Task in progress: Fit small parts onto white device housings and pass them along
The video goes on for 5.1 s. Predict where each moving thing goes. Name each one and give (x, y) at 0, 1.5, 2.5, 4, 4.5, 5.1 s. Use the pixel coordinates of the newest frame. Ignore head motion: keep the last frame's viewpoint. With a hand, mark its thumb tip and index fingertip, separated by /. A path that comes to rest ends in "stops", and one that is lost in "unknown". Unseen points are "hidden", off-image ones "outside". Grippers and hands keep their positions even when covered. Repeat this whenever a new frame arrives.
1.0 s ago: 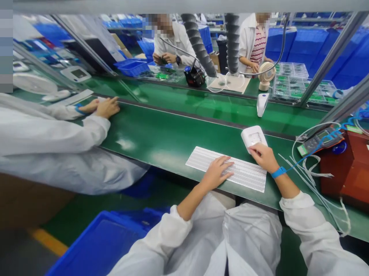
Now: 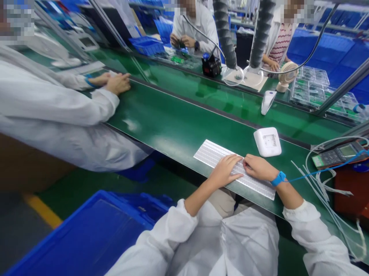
left hand: (244, 175)/(244, 159) (262, 134)/(265, 128) stops
right hand: (246, 167)/(245, 168) (268, 154)/(266, 155) (266, 153)/(269, 154) (250, 170)/(252, 174) (251, 170)/(253, 175) (264, 162)/(262, 162)

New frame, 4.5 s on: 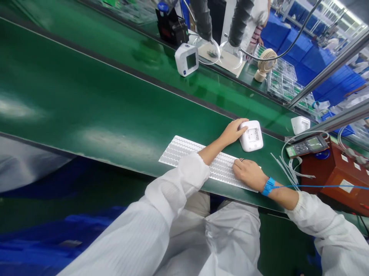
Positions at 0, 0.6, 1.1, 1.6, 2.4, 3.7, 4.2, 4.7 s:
right hand: (235, 168)/(236, 172) (249, 158)/(247, 159) (263, 148)/(263, 149) (261, 148)/(261, 150) (262, 146)/(260, 144) (260, 148)/(261, 148) stops

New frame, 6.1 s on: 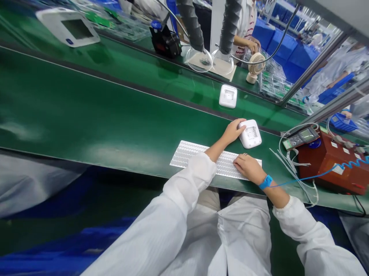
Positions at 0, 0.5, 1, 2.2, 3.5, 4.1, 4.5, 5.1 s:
right hand: (234, 164)/(234, 166) (237, 164)/(235, 165) (233, 164)/(233, 164) (240, 159)/(238, 161) (256, 124)/(257, 125) (255, 124)/(253, 124) stops

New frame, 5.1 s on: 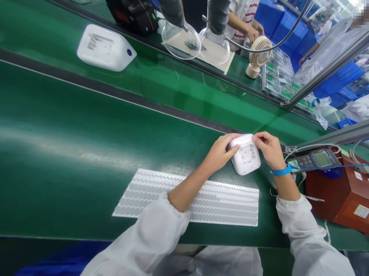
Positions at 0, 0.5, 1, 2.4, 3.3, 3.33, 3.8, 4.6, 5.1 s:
right hand: (253, 139)/(253, 139) (252, 140)/(257, 136) (251, 139)/(254, 131) (225, 194)/(227, 197) (223, 199)/(220, 200) (223, 199)/(220, 200) (223, 199)/(220, 203) (223, 198)/(220, 202) (244, 163)/(244, 164)

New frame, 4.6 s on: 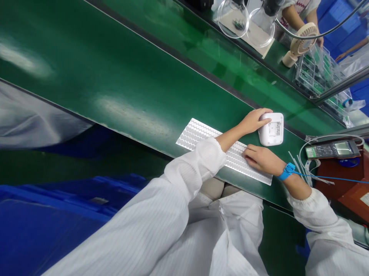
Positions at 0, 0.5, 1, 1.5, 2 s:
left hand: (269, 120)/(274, 113) (267, 118)/(273, 114) (261, 124)/(272, 115) stops
right hand: (247, 158)/(244, 160) (271, 134)/(270, 135) (270, 119)/(268, 121) stops

